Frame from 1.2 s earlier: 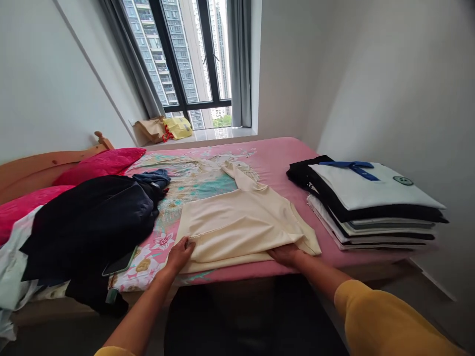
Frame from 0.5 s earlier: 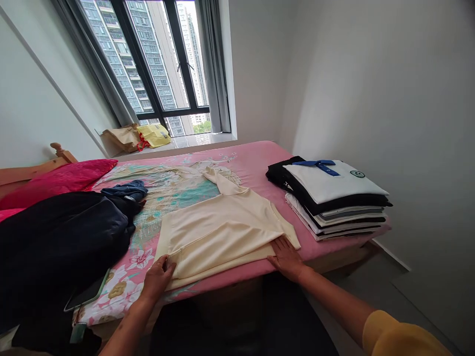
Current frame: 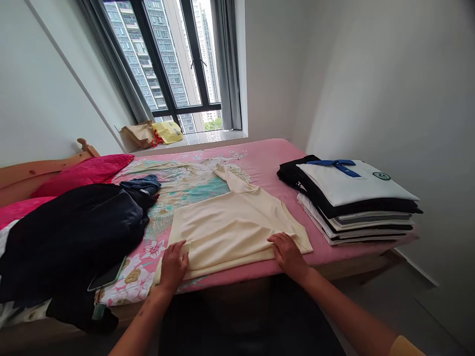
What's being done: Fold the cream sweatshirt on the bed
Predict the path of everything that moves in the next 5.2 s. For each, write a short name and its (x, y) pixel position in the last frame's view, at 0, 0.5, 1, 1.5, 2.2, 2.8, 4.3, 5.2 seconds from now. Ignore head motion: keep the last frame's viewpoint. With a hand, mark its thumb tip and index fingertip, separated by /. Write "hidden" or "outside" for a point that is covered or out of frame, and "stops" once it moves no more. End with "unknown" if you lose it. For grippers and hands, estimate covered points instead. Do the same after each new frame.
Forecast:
cream sweatshirt: (232, 227) (229, 222) (232, 221) (231, 221) (231, 226) (230, 228) (224, 227) (224, 222)
left hand: (188, 250)/(187, 241) (250, 239)/(256, 230) (241, 224)/(246, 216) (242, 218)/(248, 220) (215, 251)/(211, 237) (189, 255)/(193, 246) (171, 261)/(177, 257) (169, 249)/(166, 244)
right hand: (275, 243)/(268, 240) (271, 241)/(266, 235) (270, 235)/(263, 228) (281, 230)/(284, 233) (243, 239)/(241, 228) (246, 245)/(246, 230) (258, 233)/(258, 232) (265, 214)/(265, 210)

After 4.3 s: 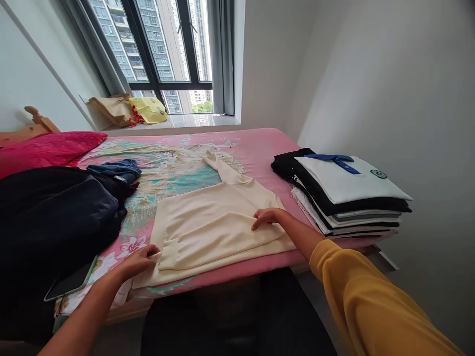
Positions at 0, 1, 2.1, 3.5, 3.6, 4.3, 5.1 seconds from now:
left hand: (152, 263)/(160, 258) (151, 249)/(146, 242) (158, 278)/(156, 259) (150, 277)/(168, 260) (149, 282)/(167, 266) (217, 270)/(220, 249) (176, 267)/(189, 261)
right hand: (253, 231)/(252, 229) (260, 209)/(260, 205) (278, 245)/(276, 228) (303, 241)/(287, 232) (305, 246)/(289, 237) (240, 256)/(235, 239) unknown

